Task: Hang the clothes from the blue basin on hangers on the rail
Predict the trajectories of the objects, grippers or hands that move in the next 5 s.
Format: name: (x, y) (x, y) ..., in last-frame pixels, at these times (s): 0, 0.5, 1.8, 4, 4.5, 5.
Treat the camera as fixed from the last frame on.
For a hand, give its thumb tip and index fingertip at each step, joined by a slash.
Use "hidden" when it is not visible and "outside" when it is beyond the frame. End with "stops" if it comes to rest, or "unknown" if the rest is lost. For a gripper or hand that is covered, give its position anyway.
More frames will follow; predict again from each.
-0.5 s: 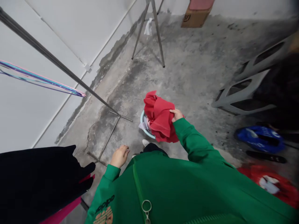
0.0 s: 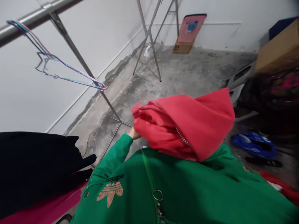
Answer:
red jacket: (147, 122) (123, 129) (106, 174) (129, 129) (127, 125) (113, 121)
purple hanger: (49, 58) (49, 58) (47, 62) (103, 136) (120, 116) (112, 112)

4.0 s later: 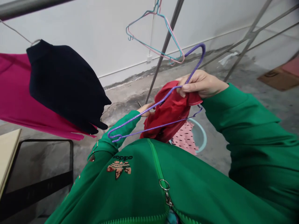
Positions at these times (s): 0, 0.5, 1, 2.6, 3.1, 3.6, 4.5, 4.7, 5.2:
red jacket: (168, 112) (165, 109) (156, 97) (123, 103) (133, 106) (132, 104) (132, 100) (134, 104) (147, 100)
purple hanger: (180, 89) (195, 86) (175, 84) (163, 63) (130, 79) (132, 75) (129, 78) (127, 81) (152, 68)
right hand: (182, 89)/(183, 96) (194, 89)/(195, 93) (173, 84)/(180, 89) (130, 107)/(130, 99) (160, 85)/(157, 85) unknown

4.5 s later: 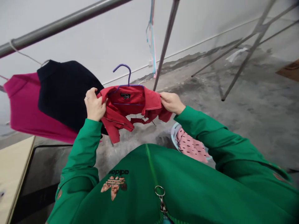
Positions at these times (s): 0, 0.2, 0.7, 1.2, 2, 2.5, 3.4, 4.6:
red jacket: (133, 107) (135, 111) (147, 106) (145, 111) (139, 108) (140, 112) (144, 122) (137, 121)
purple hanger: (128, 86) (127, 89) (151, 75) (149, 80) (138, 82) (132, 89) (146, 103) (138, 100)
left hand: (105, 99)/(104, 100) (103, 103)/(104, 107) (104, 107)/(102, 98) (108, 105)/(109, 100) (103, 95)/(104, 98) (101, 103)/(104, 106) (115, 110)/(119, 112) (122, 108)/(123, 108)
right hand: (159, 99)/(155, 99) (161, 97)/(158, 98) (180, 92)/(176, 93) (181, 93)/(178, 95) (177, 99)/(172, 100) (184, 86)/(178, 87) (142, 103)/(143, 107) (161, 99)/(166, 104)

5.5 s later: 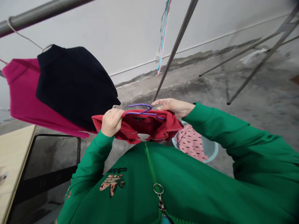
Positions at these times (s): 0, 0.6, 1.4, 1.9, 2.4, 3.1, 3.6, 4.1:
red jacket: (143, 126) (142, 120) (143, 116) (143, 109) (142, 117) (152, 116) (143, 115) (102, 94)
purple hanger: (143, 113) (141, 105) (137, 97) (131, 90) (130, 94) (143, 85) (97, 48) (45, 22)
left hand: (121, 115)/(125, 114) (121, 113)/(120, 103) (122, 110)/(123, 107) (114, 106)/(116, 102) (110, 108)/(112, 106) (117, 97)/(118, 92) (99, 114)/(99, 108) (102, 129)/(103, 125)
right hand: (156, 110)/(153, 106) (138, 102)/(140, 107) (164, 95)/(157, 88) unknown

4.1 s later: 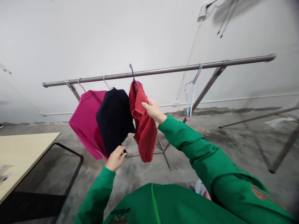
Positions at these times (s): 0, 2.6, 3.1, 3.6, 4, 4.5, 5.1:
red jacket: (143, 121) (140, 113) stops
pink top with black dashes: (202, 189) hidden (210, 168) (193, 150) (192, 151) (183, 152) (174, 156)

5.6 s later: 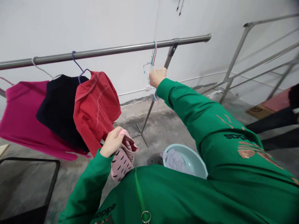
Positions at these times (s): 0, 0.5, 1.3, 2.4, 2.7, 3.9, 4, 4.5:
pink top with black dashes: (123, 156) (127, 144) (143, 139) (136, 142) (141, 143) (135, 139) (137, 139) (136, 137)
light blue hanger: (152, 65) (154, 72) (157, 119) (153, 131) (156, 128) (140, 119) (142, 117) (141, 116)
left hand: (124, 133)/(124, 135) (124, 124)/(124, 127) (125, 127)/(126, 128) (139, 127)/(137, 130) (138, 127)/(135, 130) (123, 122)/(116, 120) stops
right hand: (143, 77)/(150, 80) (157, 92)/(159, 94) (155, 121)/(152, 121) (145, 133)/(145, 137) (151, 126)/(150, 126) (163, 145)/(157, 143) (166, 139)/(162, 130) (162, 131)/(160, 132)

